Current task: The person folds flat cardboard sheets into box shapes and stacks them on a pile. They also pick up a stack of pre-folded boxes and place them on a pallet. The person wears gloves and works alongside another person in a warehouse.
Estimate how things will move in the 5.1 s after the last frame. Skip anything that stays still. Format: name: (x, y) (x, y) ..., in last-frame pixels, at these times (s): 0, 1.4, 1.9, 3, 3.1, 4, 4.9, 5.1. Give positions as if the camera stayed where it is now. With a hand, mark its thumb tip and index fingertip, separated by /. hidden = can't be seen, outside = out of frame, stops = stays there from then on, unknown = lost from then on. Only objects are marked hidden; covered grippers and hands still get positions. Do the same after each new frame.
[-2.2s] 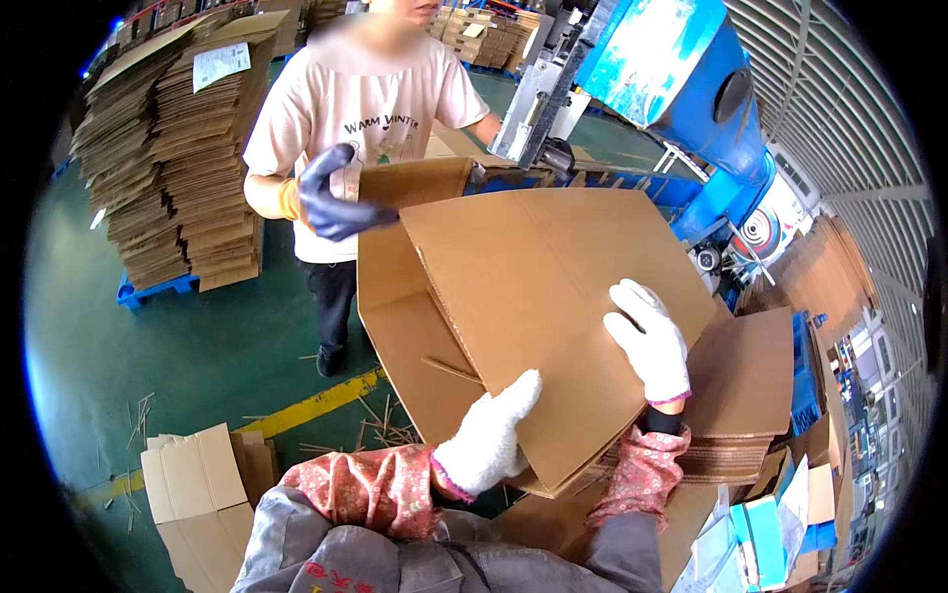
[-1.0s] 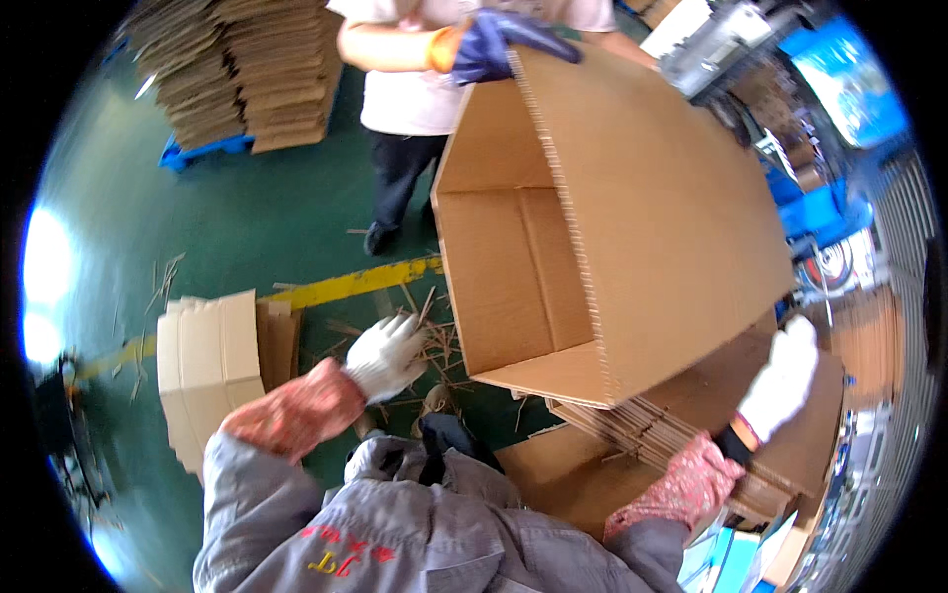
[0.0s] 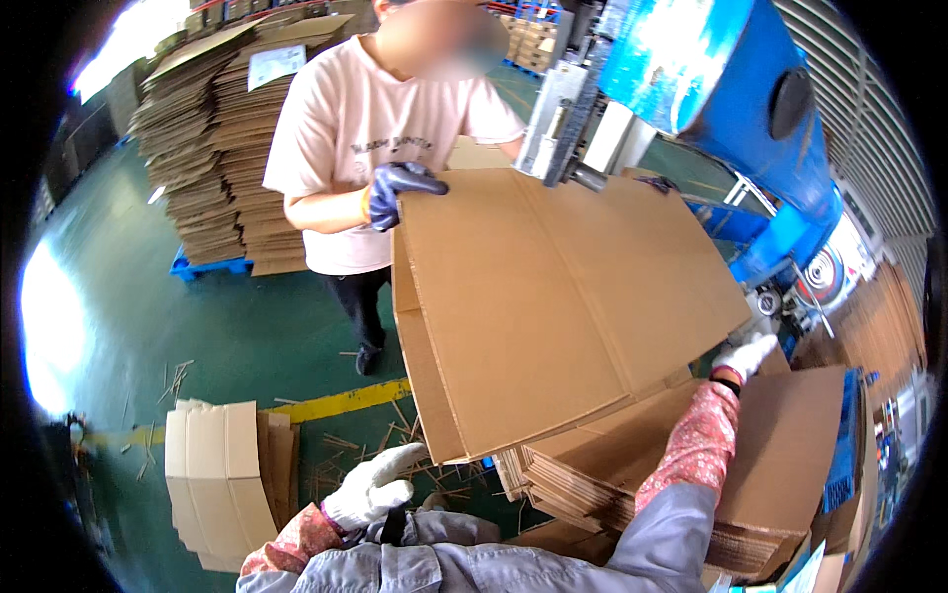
brown cardboard box blank: (548, 304) (188, 471) (214, 461) stops
brown cardboard box blank: (770, 437) (770, 437) (770, 437) (595, 395) (575, 396) (529, 346) (579, 384) (563, 395)
left hand: (411, 489)/(417, 446) (198, 551)/(186, 544) (280, 526)/(279, 524) (467, 499)/(473, 455) (493, 539)/(515, 483) (519, 467)/(544, 444) (329, 384)/(350, 379) (341, 425)/(357, 423)
right hand: (775, 339)/(759, 327) (352, 520)/(355, 517) (483, 491)/(479, 494) (577, 487)/(573, 470) (566, 484)/(559, 467) (644, 364)/(664, 334) (777, 361)/(766, 352) (724, 397)/(720, 383)

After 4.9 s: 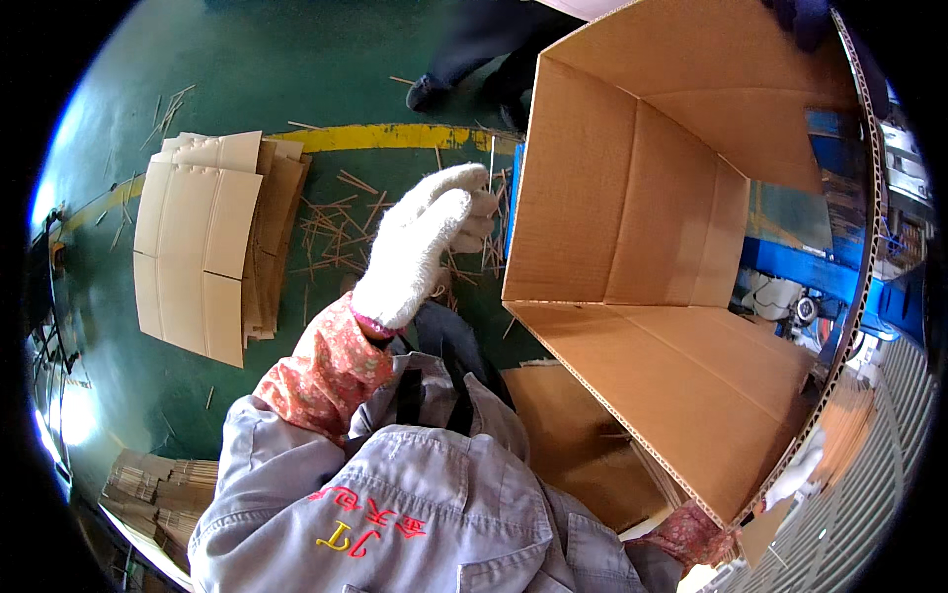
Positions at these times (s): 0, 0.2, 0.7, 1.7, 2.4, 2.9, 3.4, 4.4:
brown cardboard box blank: (681, 282) (675, 295) (688, 239) (666, 166) (519, 102) (189, 233) stops
large creased cardboard sheet: (746, 446) (746, 446) (746, 446) (746, 446) (746, 446) (746, 446) (746, 446) (643, 295)
left hand: (456, 187)/(476, 172) (426, 235)/(442, 228) (359, 289)/(372, 274) (509, 500)/(505, 338) (213, 451)/(174, 412) (284, 395)/(269, 384) (322, 278)/(312, 264) (564, 446)/(588, 414)
right hand: (824, 449)/(822, 426) (793, 444)/(793, 420) (487, 307)/(493, 286) (814, 378)/(810, 355) (599, 267)/(616, 231) (422, 324)/(420, 312) (555, 358)/(552, 359) (583, 347)/(580, 334)

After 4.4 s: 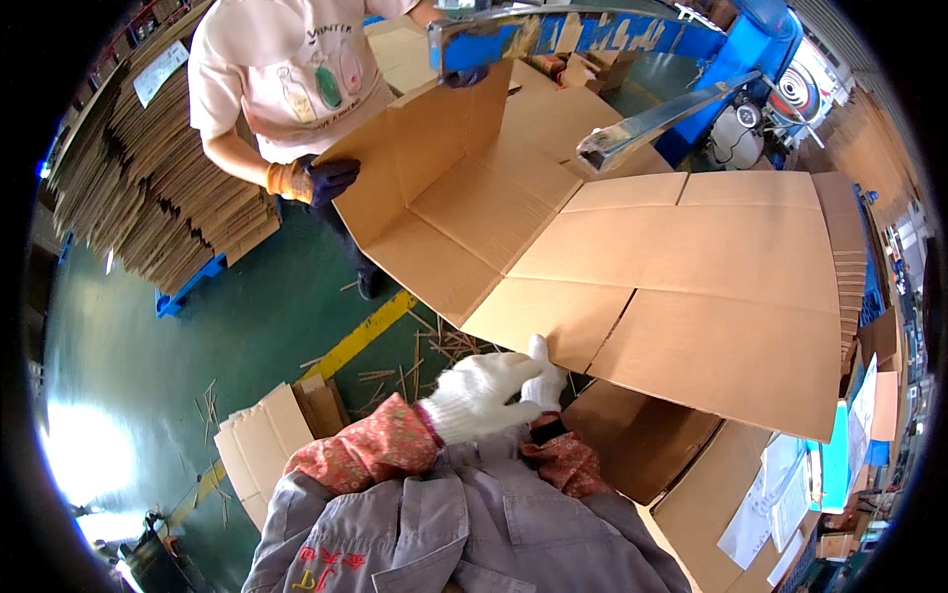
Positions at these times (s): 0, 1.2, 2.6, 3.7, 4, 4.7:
large creased cardboard sheet: (570, 259) (641, 329) (524, 463) outside outside outside
left hand: (534, 408)/(540, 370) (419, 429)/(414, 413) (347, 549)/(372, 542) outside outside outside
right hand: (538, 335)/(543, 330) (575, 536)/(586, 522) outside outside outside outside

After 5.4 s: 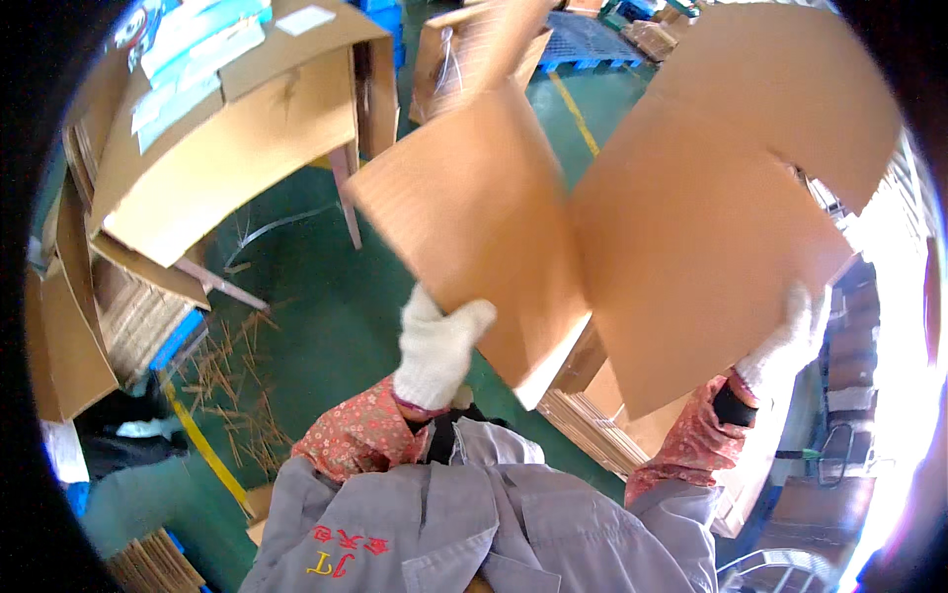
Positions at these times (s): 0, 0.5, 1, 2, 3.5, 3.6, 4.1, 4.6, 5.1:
large creased cardboard sheet: (592, 237) (741, 119) (761, 297) (690, 414) (690, 416) (691, 415) (690, 416) (688, 420) (698, 410)
left hand: (481, 305)/(470, 264) (463, 214)/(485, 180) (588, 287)/(601, 288) (681, 425)/(693, 423) (724, 402)/(728, 392) (725, 401)/(729, 390) (728, 391)/(731, 381) (713, 398)/(719, 389) (677, 418)/(687, 413)
right hand: (806, 284)/(811, 261) (803, 379)/(794, 352) (756, 486)/(754, 469) (648, 521)/(637, 521) (635, 527)/(624, 522) (636, 527)/(624, 522) (634, 526)/(624, 520) (642, 525)/(630, 523) (650, 521)/(646, 530)

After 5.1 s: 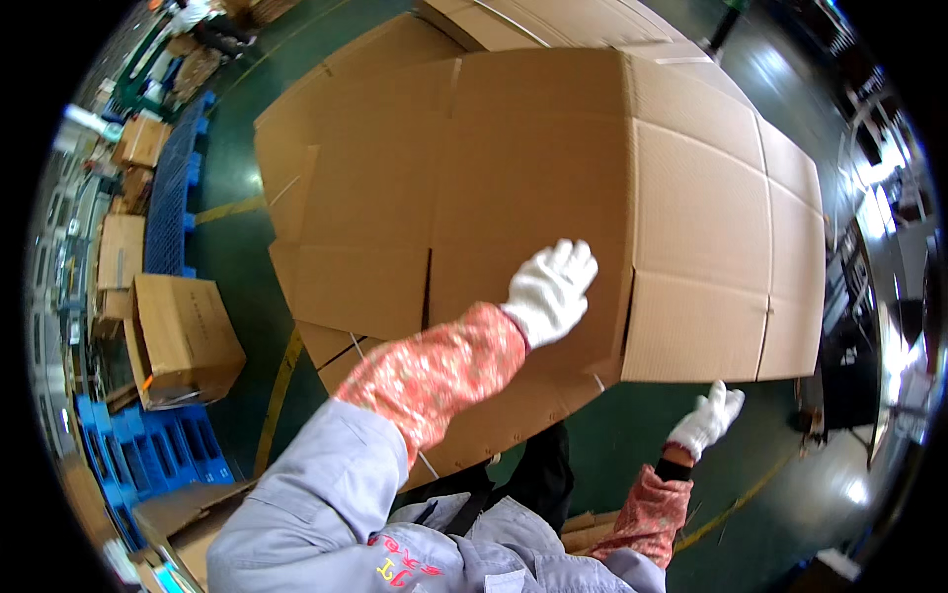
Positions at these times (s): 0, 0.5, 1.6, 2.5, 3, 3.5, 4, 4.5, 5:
large creased cardboard sheet: (600, 215) (630, 192) (643, 145) (747, 439) outside outside hidden outside hidden
left hand: (584, 296)/(587, 265) (590, 100)/(584, 72) (590, 54)/(581, 43) (462, 450)/outside outside unknown
right hand: (723, 381)/(735, 377) (622, 268)/(638, 221) (647, 252)/(655, 219) unknown

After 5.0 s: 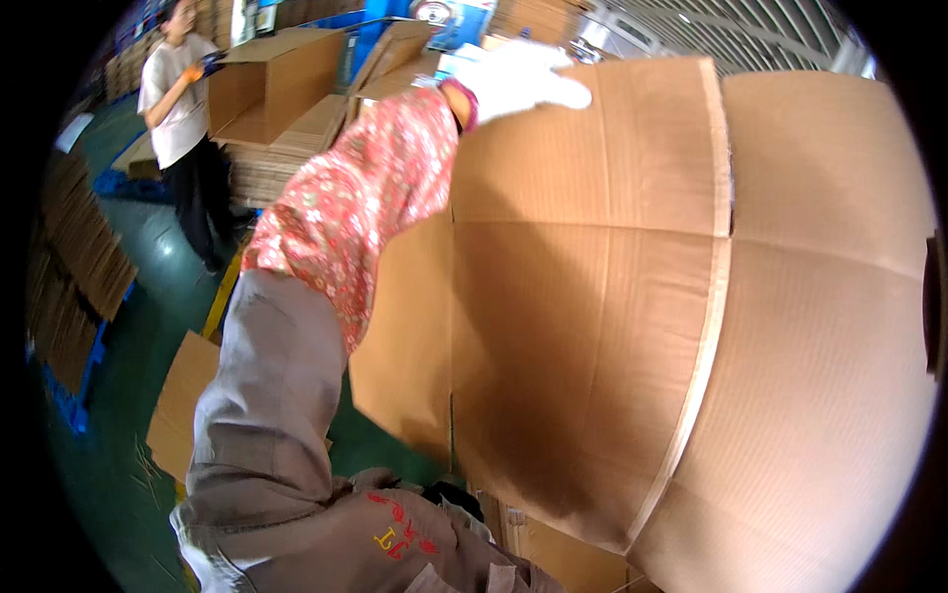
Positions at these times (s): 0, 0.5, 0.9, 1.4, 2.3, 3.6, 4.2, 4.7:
large creased cardboard sheet: (681, 371) (563, 259) (501, 221) (505, 174) (469, 151) (397, 114) (379, 98) (381, 110)
left hand: (586, 103)/(570, 75) (369, 429)/(361, 433) (478, 405)/(475, 413) (466, 402)/(483, 405) (300, 371)/(310, 362) (276, 370)/(281, 365) (299, 378)/(304, 369) (289, 355)/(293, 347)
right hand: outside (846, 308)/(840, 295) (752, 155)/(742, 161) (691, 146)/(699, 155) unknown

